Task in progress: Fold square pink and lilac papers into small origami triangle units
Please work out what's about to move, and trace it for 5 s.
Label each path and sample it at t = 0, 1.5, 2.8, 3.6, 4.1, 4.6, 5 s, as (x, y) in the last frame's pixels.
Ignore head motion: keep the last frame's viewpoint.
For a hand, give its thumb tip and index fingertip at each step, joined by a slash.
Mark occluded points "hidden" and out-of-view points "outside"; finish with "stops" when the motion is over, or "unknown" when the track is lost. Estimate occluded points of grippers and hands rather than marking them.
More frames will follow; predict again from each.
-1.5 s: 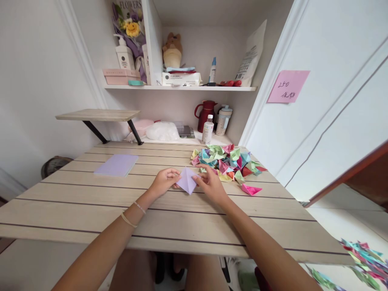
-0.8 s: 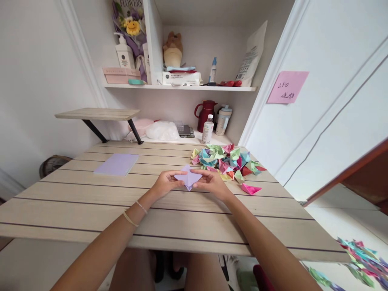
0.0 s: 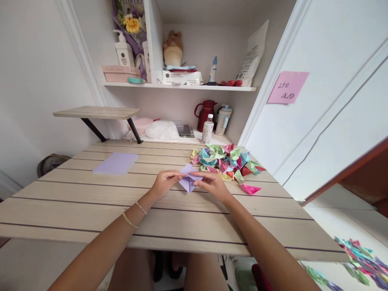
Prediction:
folded lilac origami paper: (189, 179) (190, 185) (190, 179) (194, 181) (194, 188) stops
left hand: (183, 178)/(186, 176) (187, 180)/(187, 180) (182, 178)/(183, 171) (186, 179)/(184, 177) (190, 186)/(189, 186) (191, 191)/(189, 193) (191, 188)/(190, 189)
right hand: (196, 183)/(191, 176) (193, 184)/(191, 178) (197, 182)/(194, 169) (196, 177)/(198, 175) (194, 181)/(192, 179) (194, 180)/(192, 181) (199, 174)/(197, 175)

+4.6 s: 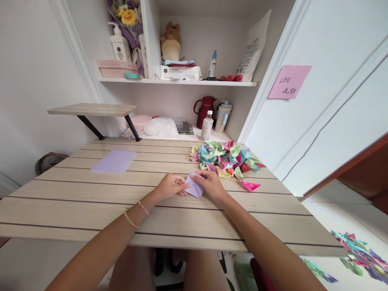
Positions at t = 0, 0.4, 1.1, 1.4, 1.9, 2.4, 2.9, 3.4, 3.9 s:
folded lilac origami paper: (195, 186) (195, 183) (188, 179) (194, 164) (190, 173) (191, 171) (190, 169) (189, 175) (189, 178)
left hand: (190, 188)/(188, 190) (190, 185)/(189, 186) (185, 181)/(185, 166) (188, 180)/(185, 171) (186, 176)/(187, 174) (183, 176)/(182, 172) (184, 177)/(184, 176) (186, 177)/(186, 171) (188, 181)/(189, 177)
right hand: (193, 178)/(191, 179) (198, 171)/(196, 172) (192, 181)/(188, 175) (199, 170)/(198, 172) (196, 175)/(194, 172) (197, 177)/(194, 172) (195, 176)/(193, 178) (193, 177)/(192, 173) (193, 177)/(191, 176)

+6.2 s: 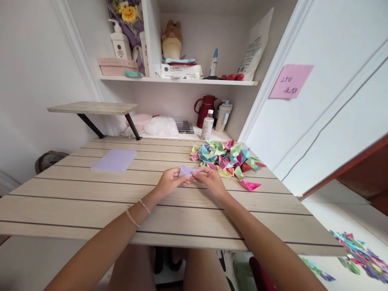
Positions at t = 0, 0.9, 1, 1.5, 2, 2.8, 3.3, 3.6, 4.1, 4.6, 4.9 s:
folded lilac origami paper: (188, 172) (186, 174) (186, 174) (189, 178) (192, 181) (186, 192) (184, 180) (184, 178) (188, 182) (189, 175) (188, 172)
left hand: (190, 178)/(190, 175) (183, 173)/(182, 174) (183, 173)/(183, 173) (187, 177)/(186, 178) (188, 181)/(188, 182) (185, 186)/(185, 182) (183, 173)/(181, 175) (182, 171)/(180, 172) (189, 180)/(186, 183) (185, 176)/(182, 172) (184, 175)/(183, 172)
right hand: (195, 174)/(192, 170) (192, 178)/(187, 173) (192, 177)/(187, 172) (193, 180)/(188, 172) (193, 183)/(189, 183) (190, 187)/(185, 179) (189, 182)/(187, 180) (188, 184)/(186, 183) (191, 178)/(190, 179) (194, 176)/(191, 171) (195, 176)/(192, 172)

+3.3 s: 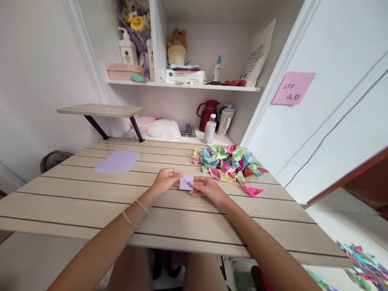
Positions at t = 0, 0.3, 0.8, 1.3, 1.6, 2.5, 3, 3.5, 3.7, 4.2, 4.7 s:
folded lilac origami paper: (186, 183) (187, 181) (191, 185) (191, 178) (190, 175) (191, 182) (191, 186) (192, 193) (192, 194) (195, 189) (191, 184)
left hand: (185, 176)/(183, 178) (185, 174)/(183, 174) (191, 183)/(188, 186) (188, 178)/(184, 175) (186, 178)/(186, 174) (188, 178)/(188, 169) (190, 181)/(189, 175) (191, 185)/(192, 185) (192, 184)/(193, 181) (193, 186)/(192, 188) (191, 183)/(189, 183)
right hand: (191, 185)/(189, 183) (190, 187)/(188, 186) (193, 181)/(192, 182) (197, 179)/(194, 174) (197, 179)/(194, 175) (198, 177)/(194, 172) (196, 179)/(192, 180) (193, 187)/(190, 187) (194, 188)/(193, 189) (196, 180)/(196, 184) (195, 183)/(194, 181)

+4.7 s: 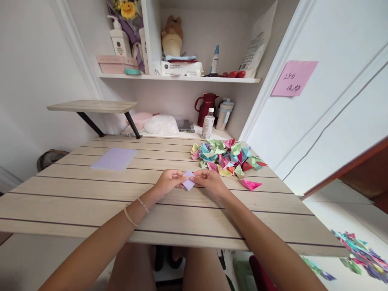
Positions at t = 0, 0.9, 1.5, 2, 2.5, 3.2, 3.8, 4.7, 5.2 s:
folded lilac origami paper: (189, 180) (192, 171) (186, 176) (189, 176) (190, 169) (188, 171) (187, 182) (190, 175) (183, 177)
left hand: (189, 179)/(187, 179) (186, 174)/(186, 172) (185, 174)/(187, 172) (188, 181)/(189, 170) (186, 179)/(186, 172) (185, 175)/(185, 168) (188, 179)/(188, 176) (188, 176)/(186, 176) (183, 171)/(182, 172)

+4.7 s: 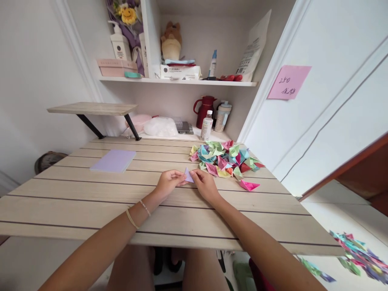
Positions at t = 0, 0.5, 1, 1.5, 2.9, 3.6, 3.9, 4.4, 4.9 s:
right hand: (191, 174)/(189, 178) (187, 181)/(188, 185) (188, 179)/(184, 180) (189, 183)/(186, 179) (190, 182)/(189, 180) (190, 181)/(187, 179) (190, 179)/(189, 179) stops

